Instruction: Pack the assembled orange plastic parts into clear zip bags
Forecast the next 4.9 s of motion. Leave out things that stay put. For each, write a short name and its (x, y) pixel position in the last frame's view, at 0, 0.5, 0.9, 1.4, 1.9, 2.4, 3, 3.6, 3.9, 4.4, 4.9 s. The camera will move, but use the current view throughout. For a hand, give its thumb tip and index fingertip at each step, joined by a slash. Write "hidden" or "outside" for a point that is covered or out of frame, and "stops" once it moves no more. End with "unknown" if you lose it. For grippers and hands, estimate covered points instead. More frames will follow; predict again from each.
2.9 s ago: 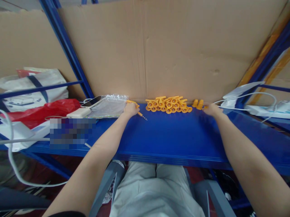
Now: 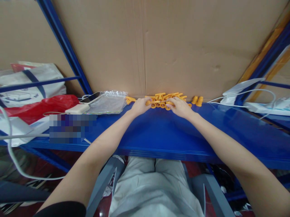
orange T-handle corkscrew: (150, 102) (153, 105) (156, 108) (156, 110) (155, 109) (155, 108) (155, 108) (155, 108) (159, 98) (178, 91) (177, 92)
orange plastic corkscrew sleeve: (169, 103) (167, 106) (168, 109) (169, 110) (167, 109) (167, 109) (167, 108) (167, 107) (172, 98) (184, 93) (179, 99)
left hand: (150, 104)/(151, 102) (152, 106)/(154, 103) (155, 110)/(157, 108) (156, 112)/(157, 109) (157, 110)/(155, 108) (157, 110)/(154, 108) (158, 109)/(154, 107) (158, 109)/(154, 107) (155, 104)/(153, 96) (135, 106)/(134, 103) (132, 106)/(134, 104)
right hand: (167, 104)/(165, 102) (164, 107)/(163, 104) (164, 111)/(162, 106) (170, 113)/(168, 107) (167, 109)/(167, 108) (168, 109)/(170, 108) (167, 107)/(169, 109) (168, 104)/(169, 110) (175, 96)/(175, 99) (180, 96)/(182, 91) (178, 102)/(179, 94)

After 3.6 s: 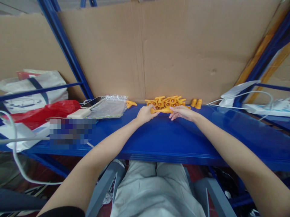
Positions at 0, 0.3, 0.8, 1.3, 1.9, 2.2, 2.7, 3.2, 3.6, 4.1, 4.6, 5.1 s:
orange T-handle corkscrew: (155, 111) (159, 101) (177, 94) stops
orange plastic corkscrew sleeve: (167, 110) (172, 101) (183, 96) (178, 102) (179, 101) (179, 101) (179, 101) (179, 101) (179, 101) hidden hidden hidden
orange T-handle corkscrew: hidden hidden (130, 104) (133, 104) (136, 107) (140, 113) (139, 112) (137, 113) (143, 101) (154, 107) (153, 107) (155, 109)
orange plastic corkscrew sleeve: hidden hidden hidden (199, 104) (199, 104) (199, 105) (198, 106) (201, 105) (187, 94) (171, 108) (171, 107) (169, 109)
left hand: (158, 112)/(154, 110) (155, 108)/(153, 100) (135, 110)/(134, 106) (132, 110)/(135, 108) (136, 110)/(138, 110) (140, 112)/(142, 112) (136, 113)/(140, 110) (134, 112)/(137, 111) (141, 103)/(143, 99) (151, 108)/(153, 105) (149, 108)/(150, 106) (154, 111)/(155, 108)
right hand: (167, 107)/(169, 113) (174, 99)/(175, 102) (180, 99)/(181, 94) (178, 105)/(178, 97) (199, 106)/(199, 101) (198, 107)/(197, 101) (195, 108)/(194, 105) (200, 106)/(199, 103) (185, 97)/(185, 92) (171, 110)/(169, 107) (172, 110)/(170, 107) (169, 111)/(167, 109)

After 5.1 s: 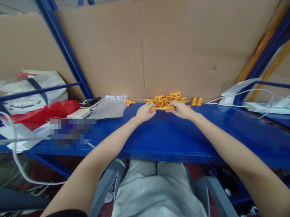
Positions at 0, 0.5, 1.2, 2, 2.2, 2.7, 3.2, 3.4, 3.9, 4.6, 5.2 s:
right hand: (169, 110)/(167, 108) (167, 110)/(165, 107) (169, 111)/(168, 107) (167, 110)/(168, 105) (167, 110)/(166, 104) (167, 109)/(165, 104) (167, 100)/(170, 108) (167, 101)/(168, 106) (169, 98)/(170, 111) (167, 104)/(170, 108) (168, 110)/(168, 108)

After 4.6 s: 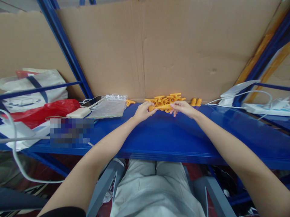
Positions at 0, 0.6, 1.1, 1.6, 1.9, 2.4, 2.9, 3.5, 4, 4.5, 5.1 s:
orange T-handle corkscrew: (154, 108) (154, 108) (154, 108) (154, 108) (154, 108) (154, 108) (155, 108) (160, 102) (160, 103) (161, 102) (171, 87)
orange plastic corkscrew sleeve: (167, 107) (167, 107) (168, 107) (167, 107) (167, 108) (167, 108) (167, 108) (172, 102) (172, 102) (174, 101) (182, 89)
orange T-handle corkscrew: hidden hidden hidden hidden hidden hidden (130, 103) (130, 103) (130, 103) (136, 103) (139, 106)
left hand: (156, 109)/(153, 107) (157, 109)/(154, 108) (157, 109)/(154, 107) (157, 109)/(154, 107) (157, 109)/(154, 108) (157, 109)/(155, 108) (157, 109)/(155, 107) (138, 106)/(136, 102) (133, 109)/(129, 108) (135, 108)/(135, 110) (142, 111)/(140, 111)
right hand: (167, 104)/(170, 109) (167, 111)/(168, 109) (167, 101)/(170, 110) (169, 99)/(171, 110) (167, 107)/(167, 107) (168, 105)/(168, 110) (167, 104)/(169, 109) (174, 98)/(174, 100) (174, 98)/(175, 100) (175, 96)/(176, 99) (180, 86)/(183, 89)

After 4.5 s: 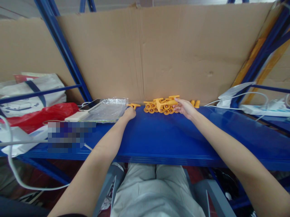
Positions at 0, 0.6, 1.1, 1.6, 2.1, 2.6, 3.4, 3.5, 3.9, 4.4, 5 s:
orange T-handle corkscrew: (160, 105) (169, 90) (164, 96) stops
orange plastic corkscrew sleeve: (172, 103) (181, 92) (166, 102) (167, 104) (166, 103) stops
orange T-handle corkscrew: (135, 106) (138, 109) (136, 111) (137, 111) (138, 111) (138, 112) (138, 112) (140, 112) (143, 113) stops
orange T-handle corkscrew: (129, 105) (132, 108) (131, 111) stops
orange plastic corkscrew sleeve: (192, 103) (192, 103) (192, 103) (192, 103) (192, 103) (192, 103) (190, 105) (190, 105) (191, 106) (194, 109) (196, 111)
left hand: (134, 111)/(134, 112) (141, 113)/(139, 113) (145, 114)/(142, 116) (145, 115)/(143, 118) (146, 115)/(143, 118) (146, 115)/(142, 118) (144, 116)/(145, 119) (146, 116)/(147, 120) (143, 113)/(144, 115) (138, 115)/(144, 111) (139, 113)/(141, 110)
right hand: (174, 99)/(174, 102) (178, 89)/(182, 91) (164, 102)/(164, 99) (166, 104)/(162, 99) (167, 106)/(161, 105) (195, 98)/(192, 94) (190, 105)/(192, 101) (191, 105)/(192, 101) (192, 103)/(194, 100) (192, 105)/(197, 103) (194, 104)/(197, 106)

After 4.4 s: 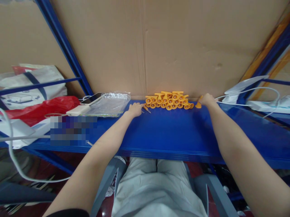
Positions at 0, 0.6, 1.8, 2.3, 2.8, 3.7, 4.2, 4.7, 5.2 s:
orange T-handle corkscrew: (145, 107) (144, 107) (145, 106) (146, 108) (144, 106) (153, 105) (153, 105) (154, 105) (156, 106)
orange plastic corkscrew sleeve: (199, 104) (200, 106) (200, 107) (202, 104) (203, 100) (174, 105) (173, 106) (173, 106) (168, 105)
left hand: (140, 110)/(145, 106) (140, 108)/(143, 105) (139, 105)/(141, 102) (142, 106)/(144, 106) (140, 106)/(141, 104) (150, 106)/(150, 103) (150, 106)/(151, 103) (151, 107)/(150, 105) (153, 108)/(152, 106)
right hand: (196, 100)/(201, 98) (198, 99)/(201, 101) (195, 107)/(202, 103) unknown

